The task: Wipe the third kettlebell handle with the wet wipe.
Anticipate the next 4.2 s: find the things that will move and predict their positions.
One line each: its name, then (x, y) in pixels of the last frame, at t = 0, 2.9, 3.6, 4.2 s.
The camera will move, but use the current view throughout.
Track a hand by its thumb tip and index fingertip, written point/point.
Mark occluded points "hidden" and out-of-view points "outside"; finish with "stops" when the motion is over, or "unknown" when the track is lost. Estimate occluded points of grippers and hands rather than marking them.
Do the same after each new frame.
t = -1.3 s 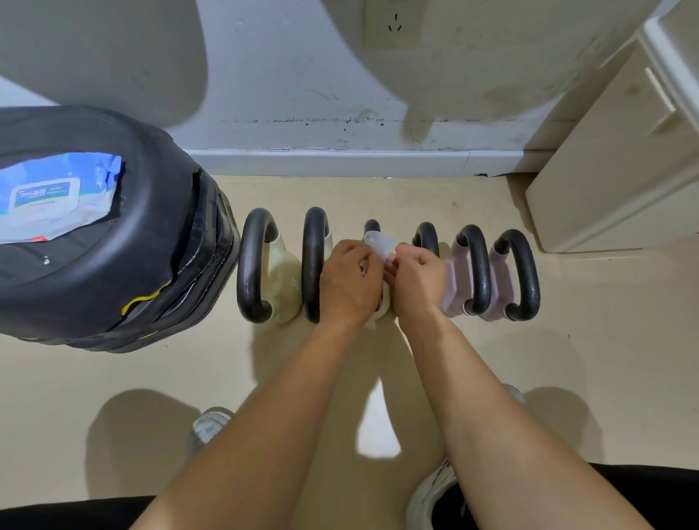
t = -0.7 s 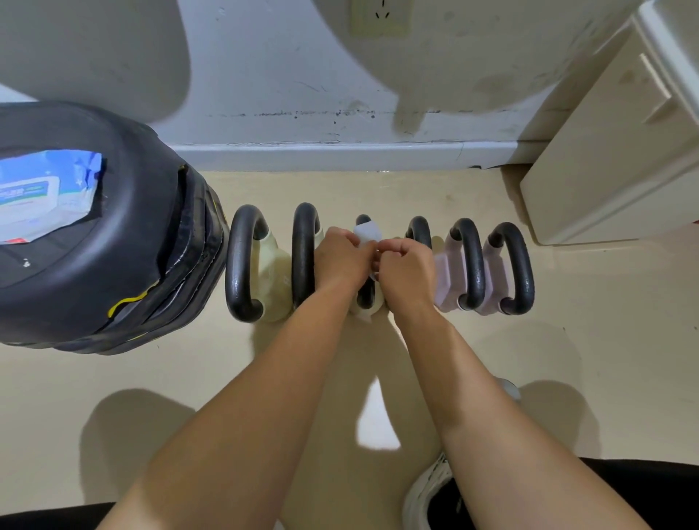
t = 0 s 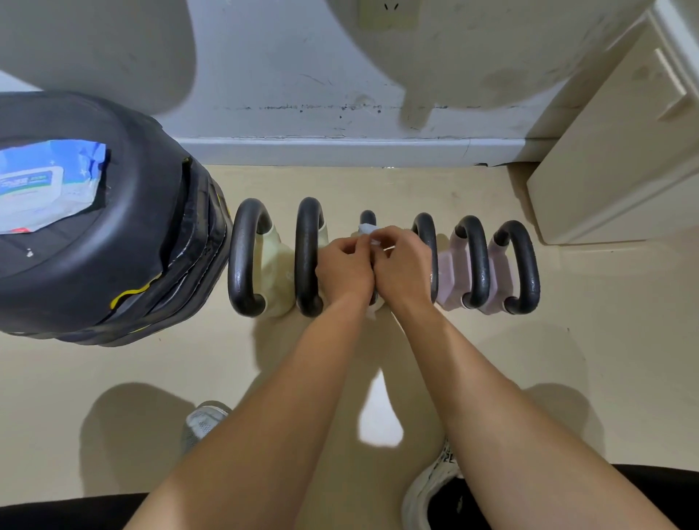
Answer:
white wet wipe: (367, 231) (366, 289) (361, 202) hidden
left hand: (364, 230)/(369, 239) (375, 306)/(383, 284) (345, 190)/(389, 208) (338, 186)/(382, 211)
right hand: (380, 243)/(369, 237) (336, 322)/(346, 305) (368, 204)/(356, 215) (388, 192)/(346, 215)

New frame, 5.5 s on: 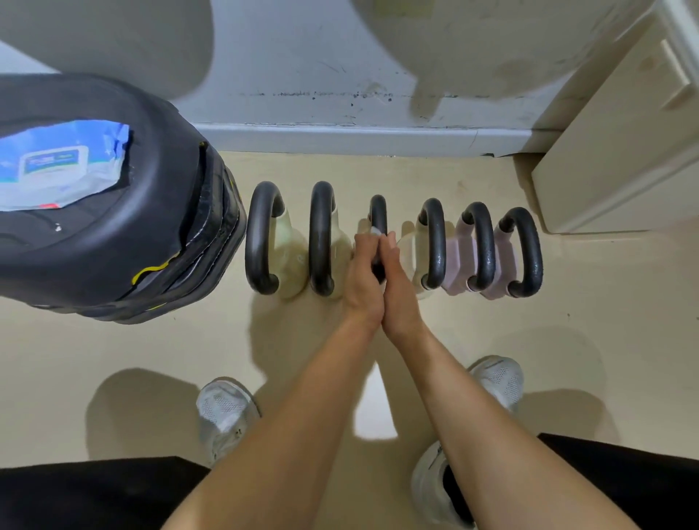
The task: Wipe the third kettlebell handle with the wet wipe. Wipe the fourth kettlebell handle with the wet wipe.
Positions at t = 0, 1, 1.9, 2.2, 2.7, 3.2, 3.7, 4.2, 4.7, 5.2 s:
white wet wipe: (377, 233) (396, 283) (484, 228) (453, 237) (429, 238) (468, 252) (446, 230) (442, 243) (437, 228) (436, 224)
left hand: (386, 226)/(392, 256) (396, 292)/(379, 310) (416, 253)/(422, 256) (416, 220)/(433, 235) (414, 220)/(433, 229) (463, 197)/(464, 220) (475, 168)/(464, 212) (417, 250)/(427, 239) (426, 241)/(430, 241) (432, 228)/(433, 233)
right hand: (387, 242)/(359, 246) (417, 297)/(406, 282) (479, 241)/(477, 243) (460, 236)/(441, 247) (448, 247)/(443, 247) (481, 249)/(478, 242) (433, 271)/(420, 270) (467, 241)/(453, 215) (446, 229)/(440, 252) (446, 228)/(442, 255)

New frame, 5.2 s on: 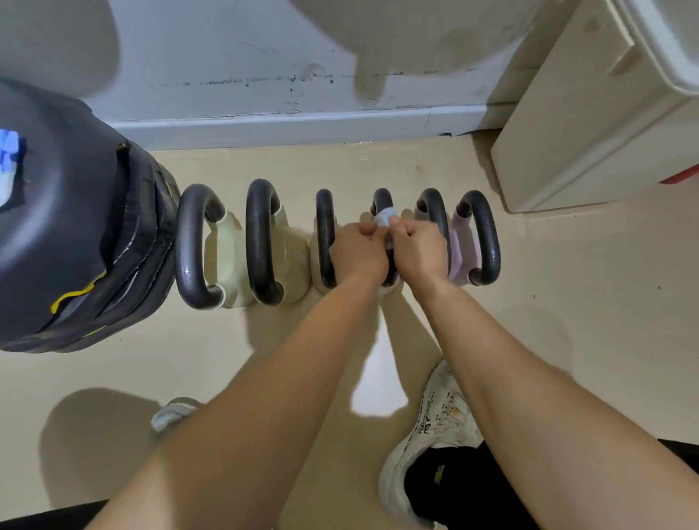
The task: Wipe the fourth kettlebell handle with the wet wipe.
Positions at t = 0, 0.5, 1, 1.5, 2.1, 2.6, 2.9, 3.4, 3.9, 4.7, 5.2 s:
white wet wipe: (384, 217) (387, 226) (387, 275) (386, 279) (391, 254) (388, 279) (394, 258) (391, 227) (386, 225) (382, 188) (377, 190)
left hand: (380, 222)/(383, 226) (378, 230)/(376, 230) (377, 290)/(383, 294) (385, 292)/(380, 273) (381, 267)/(379, 261) (375, 284)/(377, 288) (374, 277)/(375, 268) (372, 230)/(385, 225) (363, 214)/(376, 216) (369, 182)/(378, 184) (373, 201)/(373, 192)
right hand: (396, 221)/(392, 251) (397, 229)/(392, 259) (398, 283)/(383, 273) (394, 292)/(391, 304) (401, 261)/(406, 284) (395, 286)/(399, 294) (400, 275)/(401, 285) (400, 237)/(390, 230) (401, 224)/(394, 228) (390, 180)/(383, 184) (390, 198)/(384, 198)

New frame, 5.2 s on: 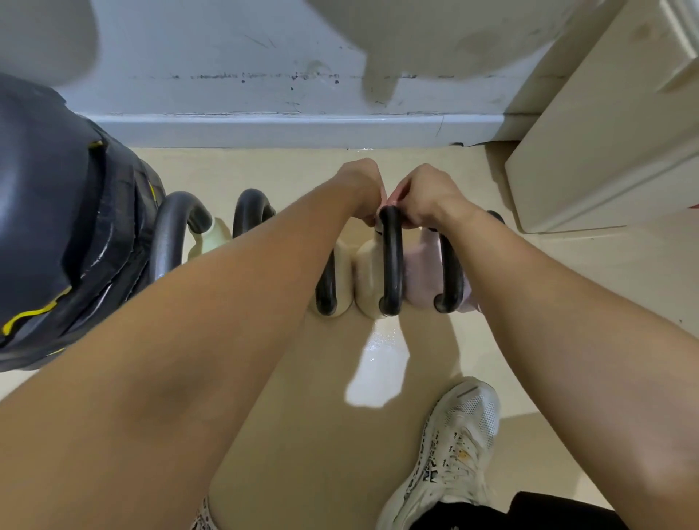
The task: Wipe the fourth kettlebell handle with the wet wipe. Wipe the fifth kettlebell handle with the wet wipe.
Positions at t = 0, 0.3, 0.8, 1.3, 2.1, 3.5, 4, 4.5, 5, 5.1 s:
white wet wipe: (383, 205) (391, 210) (389, 208) (395, 292) (451, 228) (455, 247) (451, 248) (450, 249) (458, 244) (462, 245)
left hand: (378, 217)/(378, 206) (377, 206)/(383, 206) (363, 159)/(389, 197) (383, 302)/(388, 282) (443, 294)/(390, 238) (458, 246)/(455, 257) (436, 247)/(442, 257) (438, 240)/(449, 254) (439, 237)/(445, 244) (440, 234)/(446, 243)
right hand: (398, 214)/(390, 214) (407, 210)/(394, 209) (415, 177)/(389, 205) (403, 311)/(403, 298) (536, 220)/(512, 199) (479, 274)/(474, 260) (485, 242)/(488, 243) (483, 239)/(472, 241) (491, 260)/(473, 257) (497, 257)/(482, 252)

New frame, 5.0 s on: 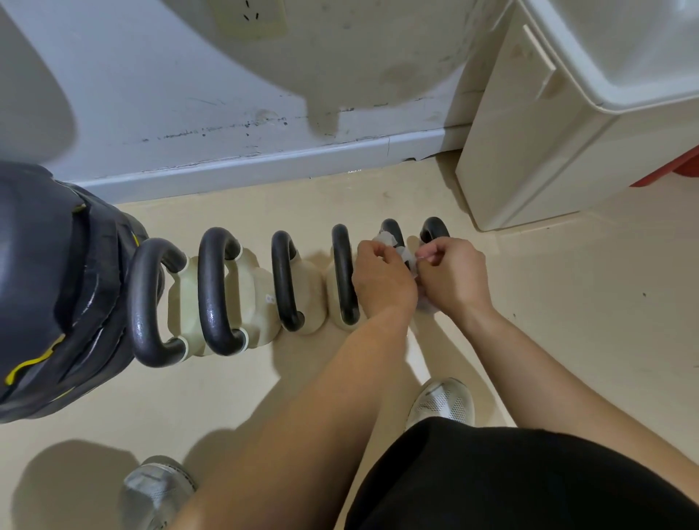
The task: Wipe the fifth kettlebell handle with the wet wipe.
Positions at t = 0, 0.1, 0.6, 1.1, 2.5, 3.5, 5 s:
white wet wipe: (400, 251) (401, 252) (408, 259) (392, 231) (402, 289) (399, 309) (405, 284)
left hand: (382, 247)/(388, 253) (381, 245)/(387, 252) (401, 261)/(406, 252) (376, 235)/(396, 232) (401, 297)/(408, 302) (401, 320)/(395, 314) (397, 288)/(399, 293)
right hand: (431, 262)/(414, 261) (434, 258)/(419, 256) (419, 265)/(405, 250) (410, 234)/(395, 241) (412, 302)/(411, 305) (411, 313)/(411, 319) (414, 281)/(405, 286)

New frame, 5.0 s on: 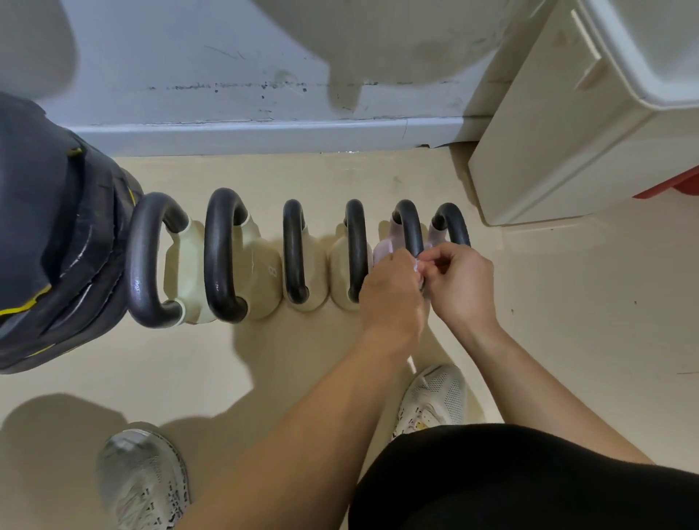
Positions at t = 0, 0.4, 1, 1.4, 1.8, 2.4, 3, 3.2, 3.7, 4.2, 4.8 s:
white wet wipe: (418, 266) (415, 215) hidden hidden hidden (418, 223) (409, 226) (420, 224) (408, 201) (408, 198) (423, 279)
left hand: (410, 268)/(411, 274) (406, 211)/(402, 208) (391, 196)/(394, 192) (395, 186)/(396, 191) (393, 162)/(399, 182) (405, 251)/(426, 259) (401, 233)/(407, 229) (390, 231)/(399, 223) (399, 199)/(398, 197) (403, 195)/(407, 194) (408, 283)/(421, 293)
right hand: (428, 263)/(418, 267) (421, 208)/(416, 210) (417, 196)/(401, 203) (413, 191)/(399, 200) (415, 150)/(396, 197) (427, 250)/(397, 251) (427, 212)/(411, 216) (443, 224)/(430, 220) (438, 203)/(426, 197) (418, 197)/(405, 197) (437, 282)/(434, 280)

